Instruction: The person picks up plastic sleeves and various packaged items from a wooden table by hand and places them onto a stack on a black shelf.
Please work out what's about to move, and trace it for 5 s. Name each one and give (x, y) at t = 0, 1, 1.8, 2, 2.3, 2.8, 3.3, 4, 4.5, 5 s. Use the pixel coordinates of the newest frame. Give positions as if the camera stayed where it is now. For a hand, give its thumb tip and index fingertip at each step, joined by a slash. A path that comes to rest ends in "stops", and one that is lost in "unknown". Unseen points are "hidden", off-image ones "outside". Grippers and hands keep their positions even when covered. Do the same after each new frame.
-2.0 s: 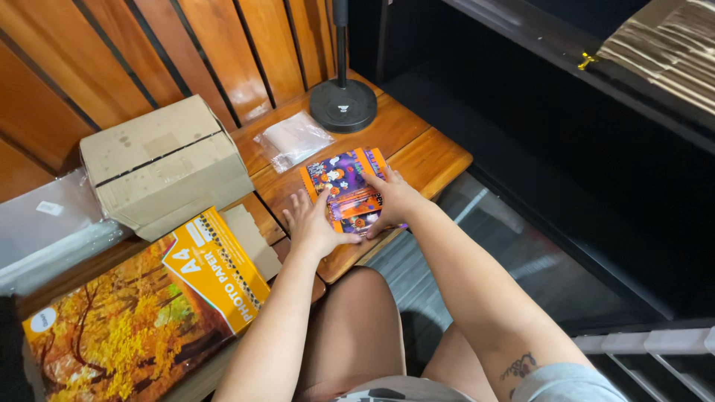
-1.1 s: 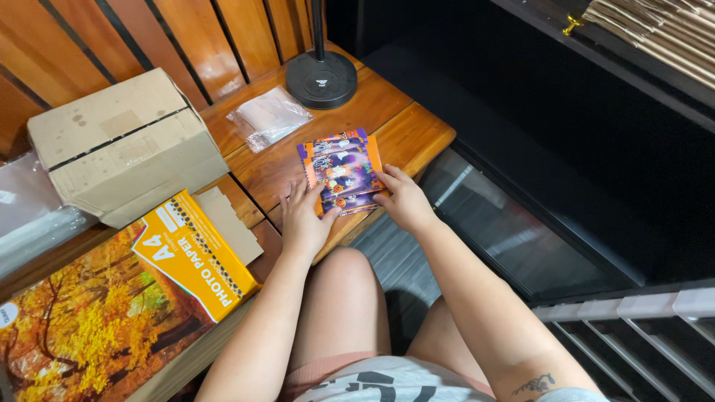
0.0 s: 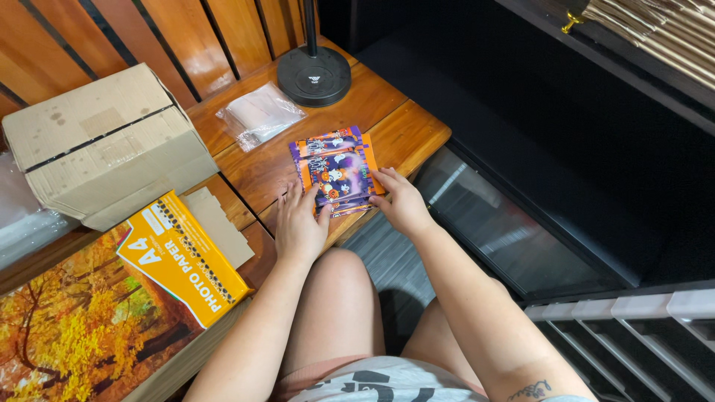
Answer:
purple Halloween ghost packet with orange ends: (338, 176) (342, 175) (339, 174) (338, 174) (338, 173) (339, 176) (339, 174) (341, 172) (342, 150) (340, 166)
left hand: (330, 206)/(317, 185) (330, 205)/(317, 187) (330, 205)/(317, 188) (330, 205)/(317, 188) (330, 205)/(318, 188) (330, 204)/(318, 188) (329, 203)/(318, 188) (322, 195)/(319, 183) (316, 172)/(313, 160) (321, 191)/(319, 183)
right hand: (371, 199)/(373, 170) (372, 198)/(374, 175) (372, 199)/(374, 175) (372, 199)/(375, 175) (372, 198)/(375, 175) (372, 198)/(375, 175) (372, 197)/(375, 176) (374, 185)/(374, 174) (387, 160)/(386, 149) (375, 181)/(373, 175)

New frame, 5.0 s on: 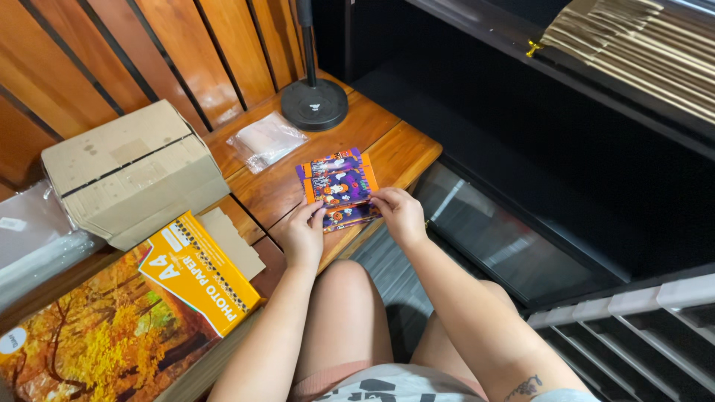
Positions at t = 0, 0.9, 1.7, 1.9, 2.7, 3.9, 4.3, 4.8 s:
purple Halloween ghost packet with orange ends: (341, 186) (449, 44) outside outside outside hidden hidden hidden
orange Halloween packet with purple ends: (367, 194) (367, 194) (367, 194) (367, 194) (367, 194) (367, 194) (346, 195) (342, 193)
left hand: (324, 210)/(322, 203) (393, 99)/(393, 75) outside outside outside (336, 222)/(329, 206) (335, 222)/(321, 197) (334, 223)/(324, 206)
right hand: (373, 198)/(371, 193) (508, 95)/(514, 83) outside outside outside (437, 180)/(437, 171) (376, 216)/(377, 203) (371, 215)/(369, 193)

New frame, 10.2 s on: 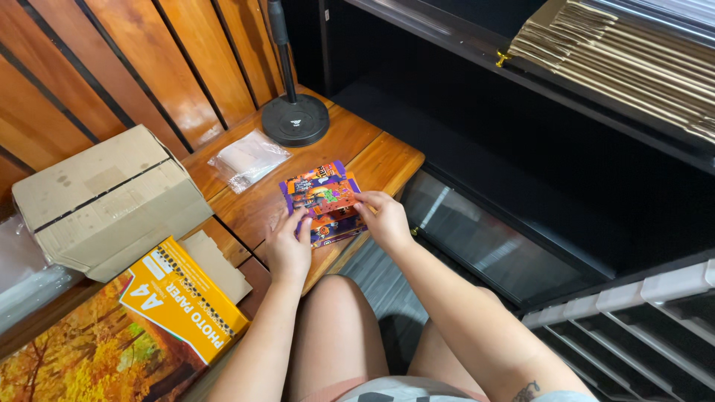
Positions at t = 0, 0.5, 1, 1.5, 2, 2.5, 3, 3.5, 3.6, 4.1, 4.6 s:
orange Halloween packet with purple ends: (324, 200) (328, 203) (327, 202) (376, 107) outside outside outside outside outside outside outside
left hand: (310, 219)/(305, 208) (309, 222)/(306, 213) (308, 219)/(306, 211) (347, 142)/(346, 126) outside outside outside outside outside (491, 111)/(493, 69) (316, 233)/(305, 211)
right hand: (357, 204)/(353, 195) (358, 207)/(354, 200) (358, 203)/(355, 197) (429, 131)/(428, 119) outside outside outside outside outside (593, 110)/(594, 101) (404, 195)/(400, 190)

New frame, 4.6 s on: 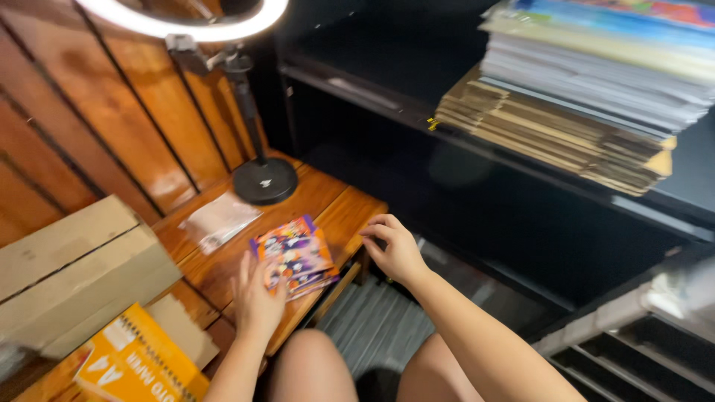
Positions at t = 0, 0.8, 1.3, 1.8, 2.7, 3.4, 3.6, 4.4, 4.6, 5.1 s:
right hand: (365, 237)/(362, 232) (326, 270)/(323, 247) (328, 268)/(325, 248) stops

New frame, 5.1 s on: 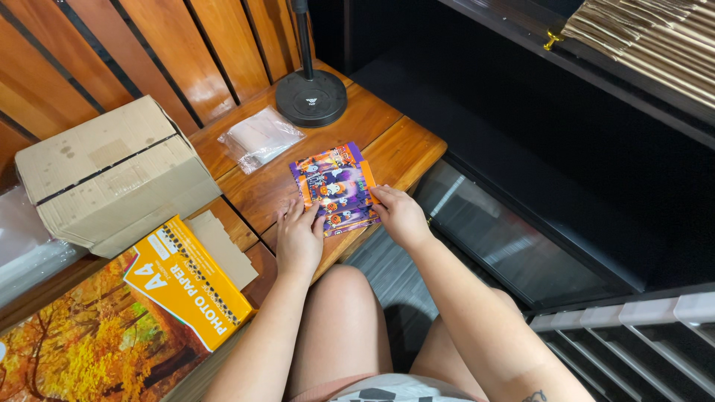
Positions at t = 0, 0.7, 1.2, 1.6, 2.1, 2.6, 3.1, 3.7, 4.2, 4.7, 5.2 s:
purple Halloween ghost packet with orange ends: (337, 190) (337, 189) (337, 187) (337, 188) (344, 178) (512, 31) hidden outside outside outside outside
left hand: (324, 218)/(319, 203) (324, 217)/(318, 202) (324, 217)/(318, 203) (322, 213)/(317, 200) (325, 199)/(322, 183) (431, 86)/(431, 47) outside outside outside outside (570, 106)/(595, 91)
right hand: (373, 205)/(371, 188) (373, 205)/(371, 188) (374, 206)/(371, 189) (373, 203)/(371, 191) (386, 183)/(382, 173) (559, 90)/(566, 63) unknown

